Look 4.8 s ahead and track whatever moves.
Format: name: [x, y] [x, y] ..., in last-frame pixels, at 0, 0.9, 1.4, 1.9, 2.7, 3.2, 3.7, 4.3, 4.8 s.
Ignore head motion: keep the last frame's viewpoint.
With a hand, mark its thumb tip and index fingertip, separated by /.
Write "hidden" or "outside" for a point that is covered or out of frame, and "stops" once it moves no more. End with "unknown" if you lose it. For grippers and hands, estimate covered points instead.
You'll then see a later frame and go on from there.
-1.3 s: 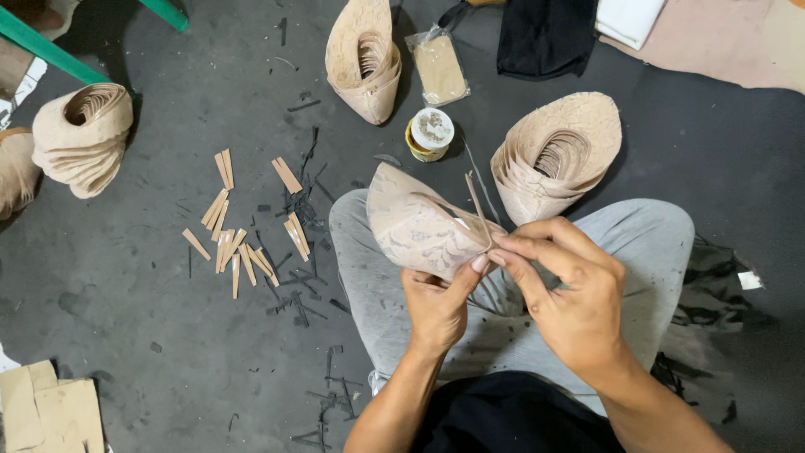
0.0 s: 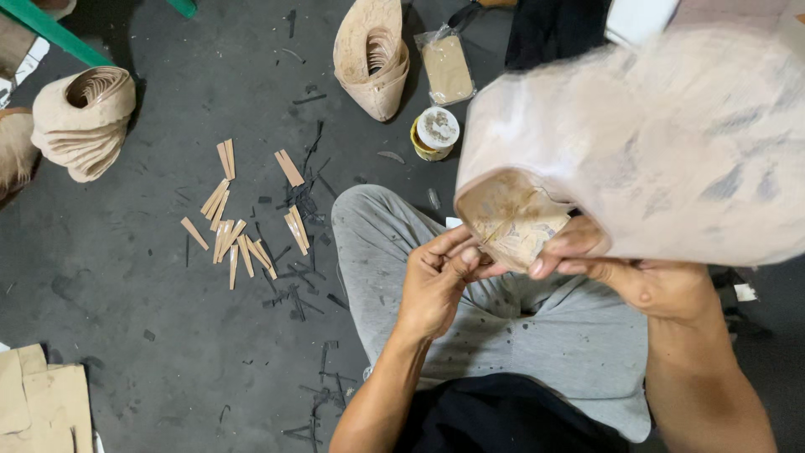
beige lace shoe upper: [629, 157] [529, 352] [561, 343] [546, 347] [554, 348] [557, 351] [552, 350] stops
left hand: [473, 248]/[487, 223] [475, 272]/[484, 259] [477, 264]/[482, 243] [477, 262]/[488, 254] [481, 261]/[484, 246] [486, 265]/[495, 249] [485, 266]/[490, 252] [488, 265]/[493, 249] [503, 263]/[509, 259]
right hand: [617, 242]/[562, 247] [537, 239]/[518, 205] [536, 276]/[536, 253] [533, 284]/[537, 266] [522, 262]/[524, 246] [524, 287]/[526, 270] [517, 266]/[521, 252] [509, 264]/[513, 245] [510, 279]/[516, 262]

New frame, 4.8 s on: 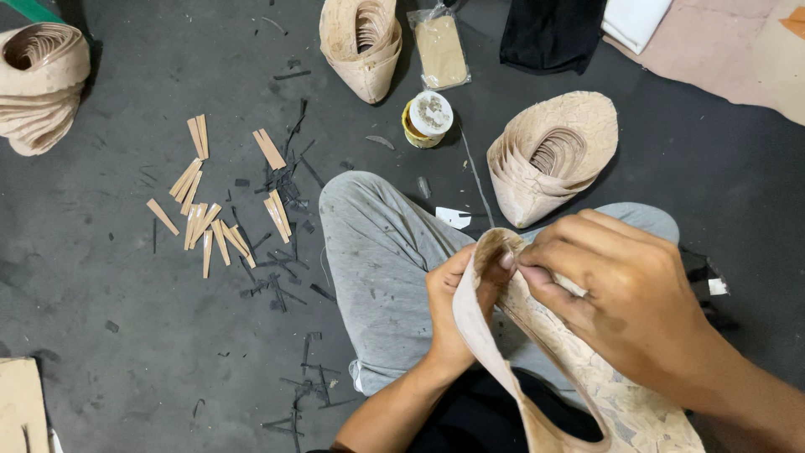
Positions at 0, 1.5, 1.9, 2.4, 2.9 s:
beige lace shoe upper: [560, 350] [538, 341] [539, 328] [525, 307] [535, 309]
left hand: [510, 258]/[516, 255] [491, 260]/[498, 243] [509, 265]/[507, 239] [499, 252]/[505, 231] [488, 241]/[501, 227]
right hand: [526, 278]/[533, 260] [525, 249]/[516, 230] [542, 244]/[525, 222] [530, 247]/[517, 223] [525, 266]/[515, 226]

